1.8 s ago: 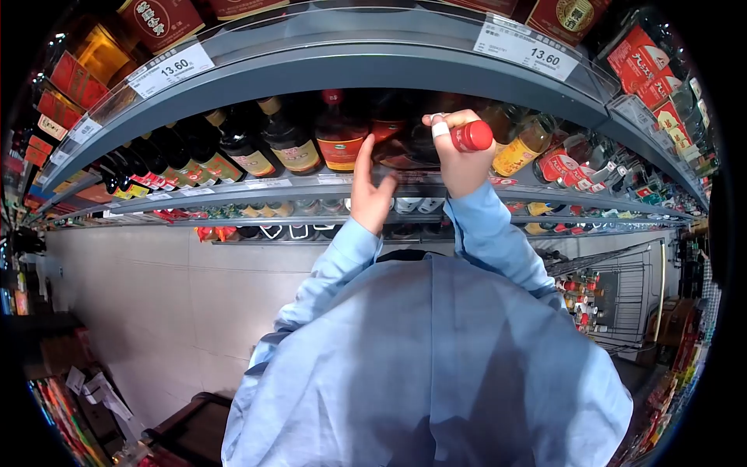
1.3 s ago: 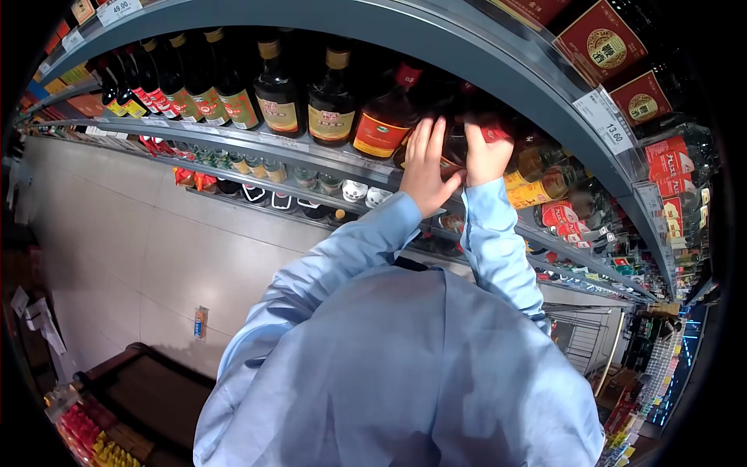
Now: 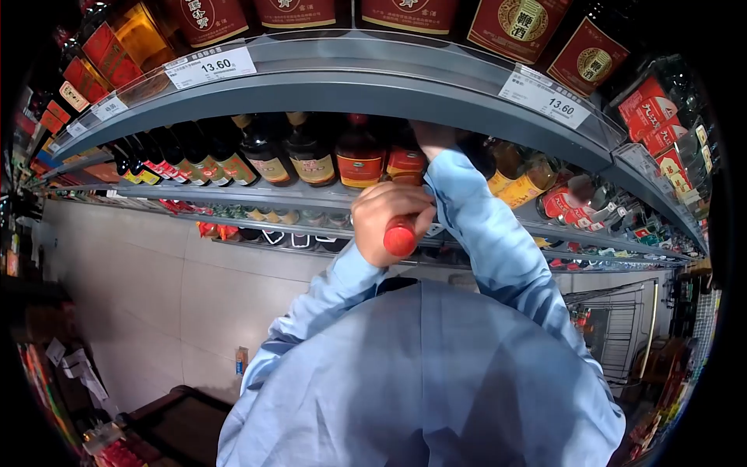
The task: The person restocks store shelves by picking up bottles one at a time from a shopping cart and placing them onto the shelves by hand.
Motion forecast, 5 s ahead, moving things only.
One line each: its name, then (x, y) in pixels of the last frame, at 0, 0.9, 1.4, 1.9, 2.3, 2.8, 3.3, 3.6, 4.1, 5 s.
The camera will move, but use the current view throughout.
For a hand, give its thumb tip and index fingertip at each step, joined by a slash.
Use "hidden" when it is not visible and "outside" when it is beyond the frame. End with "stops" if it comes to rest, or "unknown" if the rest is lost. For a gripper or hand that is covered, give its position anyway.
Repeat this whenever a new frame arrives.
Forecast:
dark bottle with red cap and red label: (399, 210) (381, 219) (382, 219) (369, 230) (358, 245) (352, 244) (368, 233) (390, 214) (407, 188) (414, 169)
dark bottle with red cap and red label: hidden (418, 179) (420, 182) (419, 155) (429, 131) (433, 131) hidden hidden hidden hidden
left hand: (427, 207)/(424, 207) (399, 229)/(394, 234) (397, 230)/(394, 233) (380, 243)/(376, 244) (367, 252)/(362, 255) (359, 253)/(353, 257) (374, 238)/(372, 243) (404, 213)/(401, 221) (434, 173)/(429, 181) (442, 151)/(426, 154)
right hand: (395, 109)/(412, 91) (410, 170)/(418, 173) (408, 171)/(416, 175) (407, 136)/(416, 135) (404, 108)/(427, 99) (405, 95)/(417, 81) (408, 96)/(417, 85) (410, 103)/(423, 89) (410, 103)/(413, 94) (468, 191)/(483, 177)

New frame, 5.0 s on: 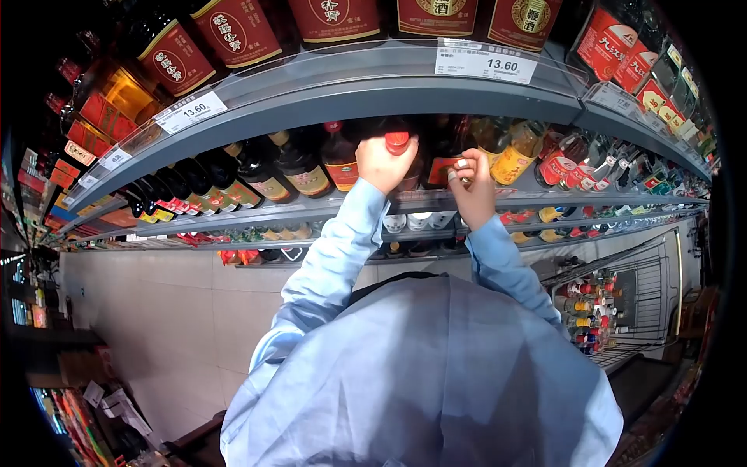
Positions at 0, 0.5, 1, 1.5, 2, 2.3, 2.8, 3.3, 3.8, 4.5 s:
left hand: (416, 140)/(404, 147) (413, 127)/(389, 106) (412, 124)/(384, 104) (399, 150)/(379, 120) (386, 182)/(375, 155) (397, 223)/(386, 197) (405, 309)/(406, 291) (393, 336)/(388, 312) (392, 348)/(399, 324) (346, 161)/(345, 112)
right hand: (451, 173)/(463, 157) (444, 174)/(478, 144) (443, 169)/(478, 143) (424, 179)/(435, 146) (403, 178)/(411, 146) (414, 236)/(426, 207) (409, 311)/(410, 293) (397, 329)/(395, 311) (411, 340)/(404, 321) (378, 217)/(360, 175)

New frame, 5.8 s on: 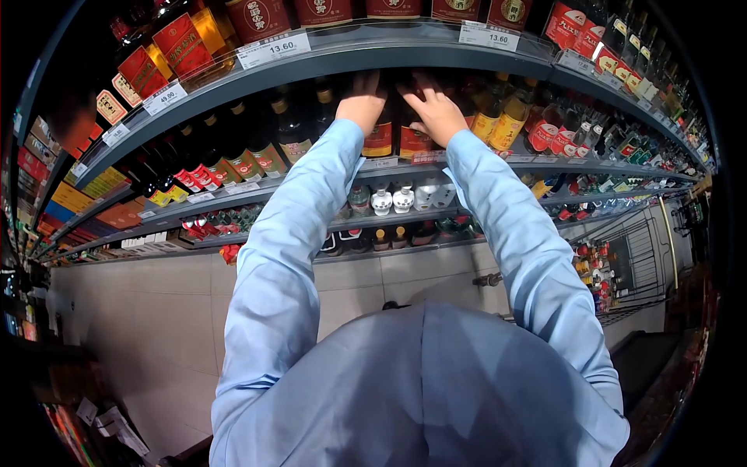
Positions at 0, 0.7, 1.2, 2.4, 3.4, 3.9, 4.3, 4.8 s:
metal shopping cart: (619, 266) (619, 266) (619, 266) (619, 266) (624, 261) (624, 258) (632, 257) (639, 257)
left hand: (367, 117)/(384, 90) (400, 225)/(413, 197) (483, 270)/(497, 258) (549, 277)/(560, 255) (553, 260)/(571, 250) (560, 257)/(577, 246) (570, 249)/(583, 243) (577, 249)/(586, 242)
right hand: (419, 124)/(403, 91) (460, 212)/(457, 191) (535, 300)/(538, 295) (559, 328)/(569, 324) (566, 315)/(563, 325) (577, 305)/(574, 316) (586, 298)/(583, 309) (594, 293)/(590, 304)

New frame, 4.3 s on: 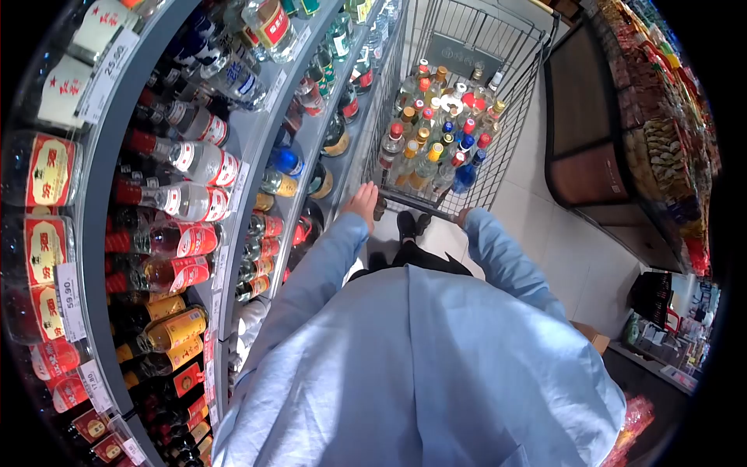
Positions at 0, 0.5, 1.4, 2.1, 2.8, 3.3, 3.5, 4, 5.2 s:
metal shopping cart: (453, 111) (459, 91) (466, 80) (462, 62) (452, 54) stops
blue glass bottle: (467, 174) (467, 174) (467, 174) (474, 142) (491, 123) (448, 92) (409, 97) (342, 112) (323, 144)
left hand: (368, 218)/(375, 187) (377, 194)/(380, 161) (394, 170)/(388, 141) (396, 166)/(392, 136) (437, 132)/(420, 120) (395, 111)/(405, 110) (374, 137)/(354, 124) (324, 176)/(252, 146) (311, 191)/(290, 178)
right hand: (449, 217)/(461, 220) (455, 192)/(465, 197) (466, 167)/(473, 170) (472, 122)/(476, 121) (493, 87)/(499, 93) (477, 5)/(472, 20) (433, 2)/(426, 12) outside/(354, 12) (306, 86)/(306, 91)

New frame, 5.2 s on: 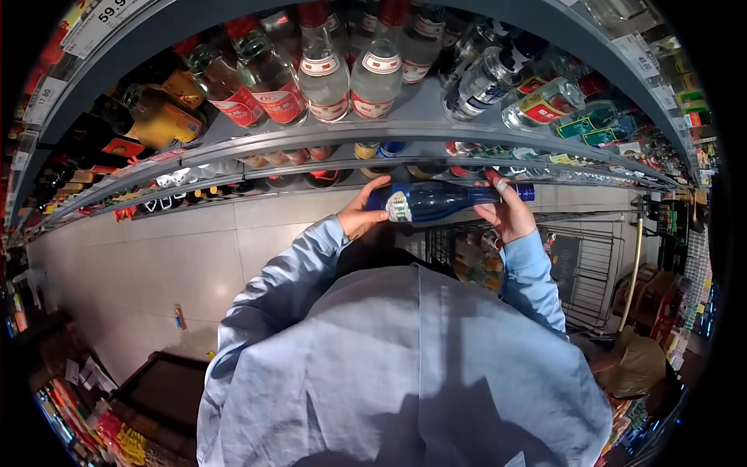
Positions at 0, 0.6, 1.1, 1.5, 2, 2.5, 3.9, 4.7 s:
blue glass bottle: (437, 200) (435, 154) (423, 147) stops
clear bottle with red cap and red-white label: hidden hidden hidden hidden hidden hidden (475, 295) (480, 311)
left hand: (388, 215)/(391, 180) (436, 177)/(426, 156) (433, 176)/(429, 144) (425, 163)/(422, 137) (394, 190)/(401, 188) (406, 218)/(407, 213) (452, 265)/(454, 257) (453, 257)/(459, 252)
right hand: (499, 182)/(493, 180) (440, 150)/(445, 149) (425, 141)/(433, 137) (427, 136)/(432, 133) (448, 167)/(445, 165) (464, 221)/(463, 221) (480, 290)/(486, 290) (495, 305)/(490, 310)

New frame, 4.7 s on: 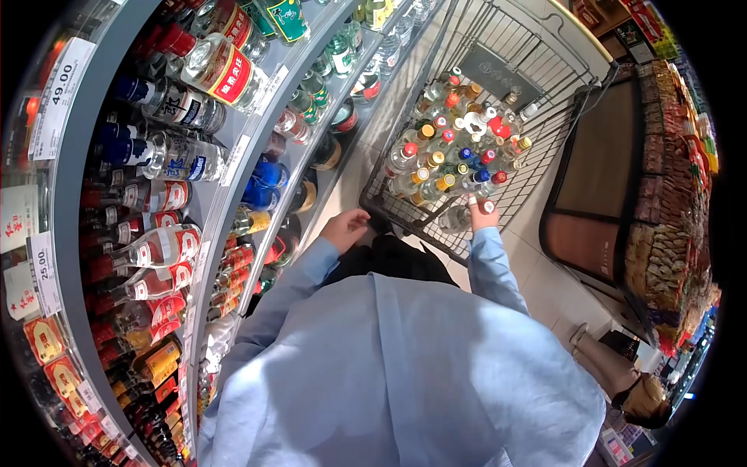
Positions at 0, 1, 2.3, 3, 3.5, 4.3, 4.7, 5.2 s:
clear bottle with red cap and red-white label: (463, 215) (251, 251) (206, 261) (147, 243) (150, 242) (153, 240) (151, 242) (144, 240)
left hand: (364, 230)/(366, 219) (217, 276)/(261, 252) (196, 304)/(208, 275) (184, 253)/(182, 238) (186, 250)/(182, 242) (191, 250)/(183, 240) (196, 248)/(184, 237) (217, 248)/(218, 233)
right hand: (469, 195)/(473, 202) (227, 124)/(242, 146) (174, 174)/(182, 180) (122, 246)/(124, 244) (125, 235)/(120, 232) (122, 228)/(116, 212) (121, 233)/(112, 208) (194, 231)/(179, 217)

